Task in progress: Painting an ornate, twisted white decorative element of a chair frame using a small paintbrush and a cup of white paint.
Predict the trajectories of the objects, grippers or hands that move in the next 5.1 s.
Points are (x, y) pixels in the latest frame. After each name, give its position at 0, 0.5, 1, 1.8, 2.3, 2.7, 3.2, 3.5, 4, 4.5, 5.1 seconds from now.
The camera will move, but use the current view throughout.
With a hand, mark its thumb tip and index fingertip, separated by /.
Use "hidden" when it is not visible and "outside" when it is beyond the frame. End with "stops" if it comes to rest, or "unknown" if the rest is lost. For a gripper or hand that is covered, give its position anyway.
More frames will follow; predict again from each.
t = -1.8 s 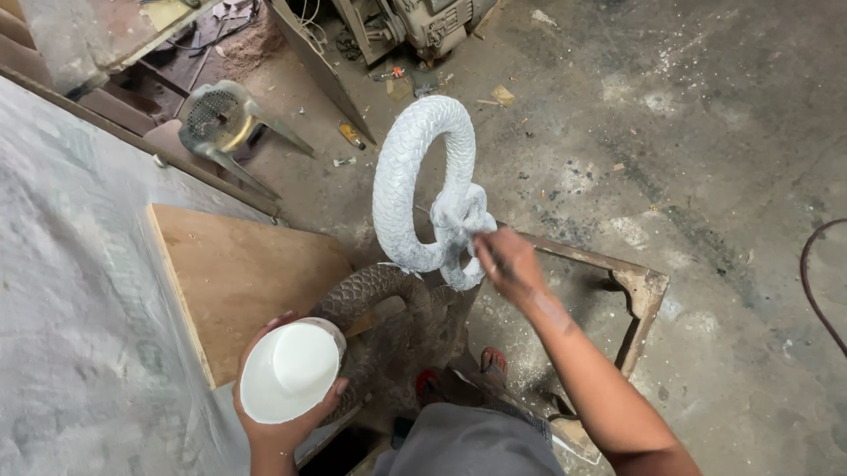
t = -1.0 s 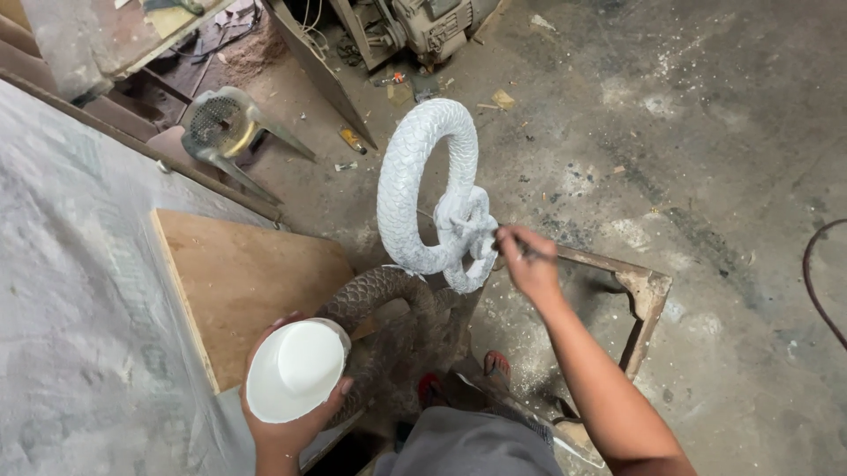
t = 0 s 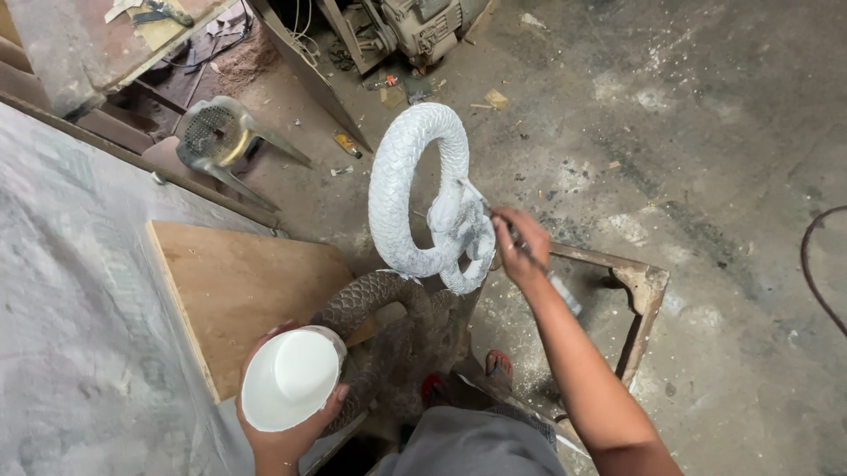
cup of white paint: (292, 377) (303, 372) (315, 368) (322, 371) (323, 370) (320, 369) (317, 370) (315, 372) (314, 369) (313, 369) (307, 370)
thin long paintbrush: (519, 243) (515, 255) (544, 251) (449, 349) (515, 295) (523, 228) (494, 238) (501, 238) (496, 230) (499, 229) (586, 346)
left hand: (344, 388)/(275, 332) (352, 387)/(285, 329) (354, 389)/(295, 329) (343, 392)/(281, 340) (354, 393)/(280, 343) (352, 389)/(282, 339) (352, 389)/(284, 336) stops
right hand: (494, 218)/(489, 213) (484, 232)/(479, 224) (500, 230)/(488, 224) (360, 351)/(366, 362) (491, 278)/(488, 300) (493, 213)/(487, 201) (463, 217)/(458, 207) (472, 216)/(464, 206) (471, 206)/(465, 194) (480, 210)/(475, 200) (559, 314)/(555, 303)

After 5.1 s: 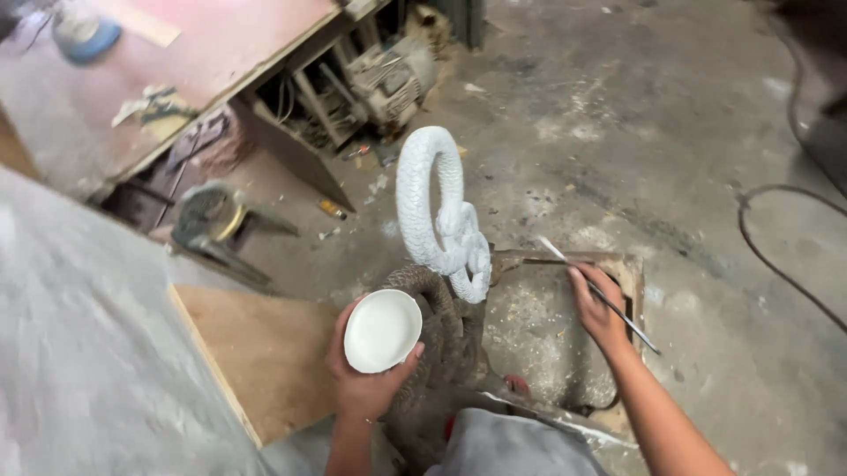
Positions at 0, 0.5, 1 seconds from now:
cup of white paint: (383, 332) (609, 434) outside
thin long paintbrush: (598, 294) (633, 434) outside
left hand: (417, 346)/(362, 302) outside/(600, 388) outside
right hand: (570, 272)/(564, 267) (577, 423)/(572, 427) outside

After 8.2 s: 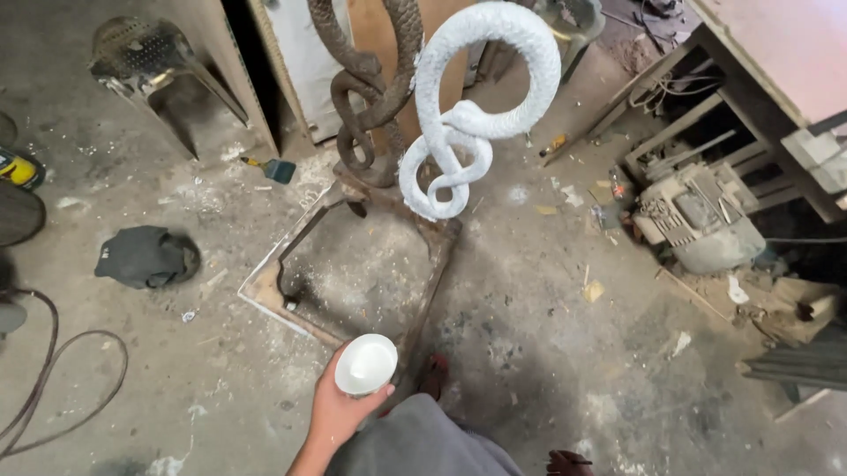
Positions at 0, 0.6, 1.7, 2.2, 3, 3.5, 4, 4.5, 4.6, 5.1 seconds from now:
cup of white paint: (365, 365) (390, 305) (342, 222) (346, 217) (326, 249) stops
thin long paintbrush: (572, 461) (588, 380) (446, 233) (549, 190) (519, 176) (534, 171) (521, 160) (512, 164) (498, 181) (514, 181)
left hand: (389, 386)/(361, 343) (414, 324)/(382, 285) (347, 246)/(337, 194) (360, 241)/(342, 192) (348, 270)/(316, 232) (345, 272)/(314, 238) (352, 275)/(321, 237) stops
right hand: (551, 447)/(545, 447) (568, 361)/(562, 373) (407, 223)/(394, 228) (539, 166)/(535, 156) (513, 166)/(519, 149) (532, 162)/(538, 138) (513, 165)/(519, 128) (506, 173)/(519, 134) (498, 188)/(506, 155) (508, 191)/(519, 156)

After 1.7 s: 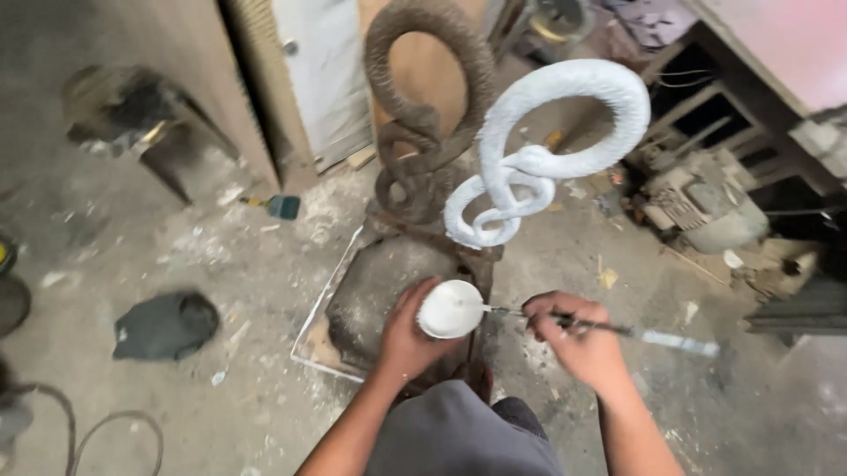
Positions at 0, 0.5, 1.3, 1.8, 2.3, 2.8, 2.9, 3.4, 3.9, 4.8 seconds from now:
cup of white paint: (450, 309) (450, 301) (416, 325) (408, 329) (417, 328) (414, 330) (413, 331) (416, 330) stops
thin long paintbrush: (589, 325) (652, 251) (596, 226) (613, 221) (599, 212) (584, 213) (566, 226) (586, 227) (592, 212) (628, 271)
left hand: (461, 334)/(438, 280) (470, 325)/(438, 274) (445, 345)/(399, 307) (438, 345)/(394, 312) (445, 347)/(402, 311) (445, 350)/(402, 313) (443, 351)/(402, 315) (448, 348)/(404, 314) stops
right hand: (539, 315)/(525, 320) (640, 230)/(629, 217) (590, 217)/(593, 199) (609, 212)/(615, 190) (588, 216)/(598, 184) (576, 220)/(593, 186) (565, 233)/(571, 201) (580, 236)/(588, 203) (589, 213)/(594, 182) (612, 235)/(592, 217)

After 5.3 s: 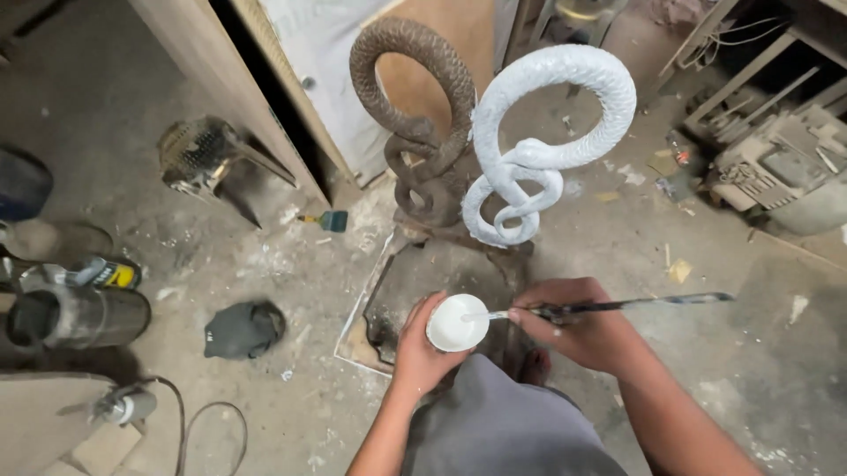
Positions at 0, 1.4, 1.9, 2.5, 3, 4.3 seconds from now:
cup of white paint: (458, 323) (450, 327) (439, 336) (431, 335) (432, 339) (431, 343)
thin long paintbrush: (596, 307) (618, 195) (587, 173) (592, 161) (593, 170) (593, 171)
left hand: (472, 345)/(445, 294) (468, 350)/(438, 305) (460, 358)/(430, 316) (455, 357)/(423, 317) (457, 359)/(424, 320) (453, 365)/(423, 323)
right hand: (513, 314)/(518, 319) (601, 179)/(596, 157) (579, 158)/(577, 140) (582, 142)/(585, 120) (584, 153)/(582, 138) (586, 149)/(589, 131)

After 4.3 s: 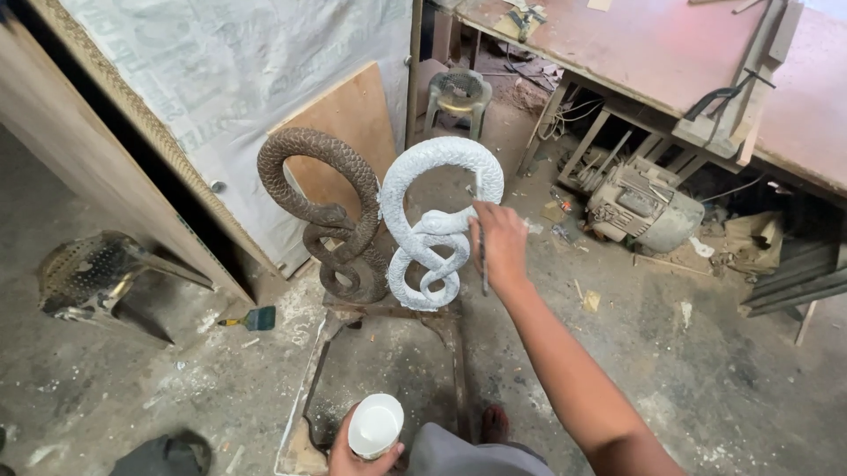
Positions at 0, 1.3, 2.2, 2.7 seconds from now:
cup of white paint: (375, 427) outside outside outside
thin long paintbrush: (482, 234) (519, 413) outside (222, 473)
left hand: (400, 444)/(364, 407) outside outside outside/(157, 473)
right hand: (471, 217)/(471, 203) (498, 398)/(497, 394) outside outside

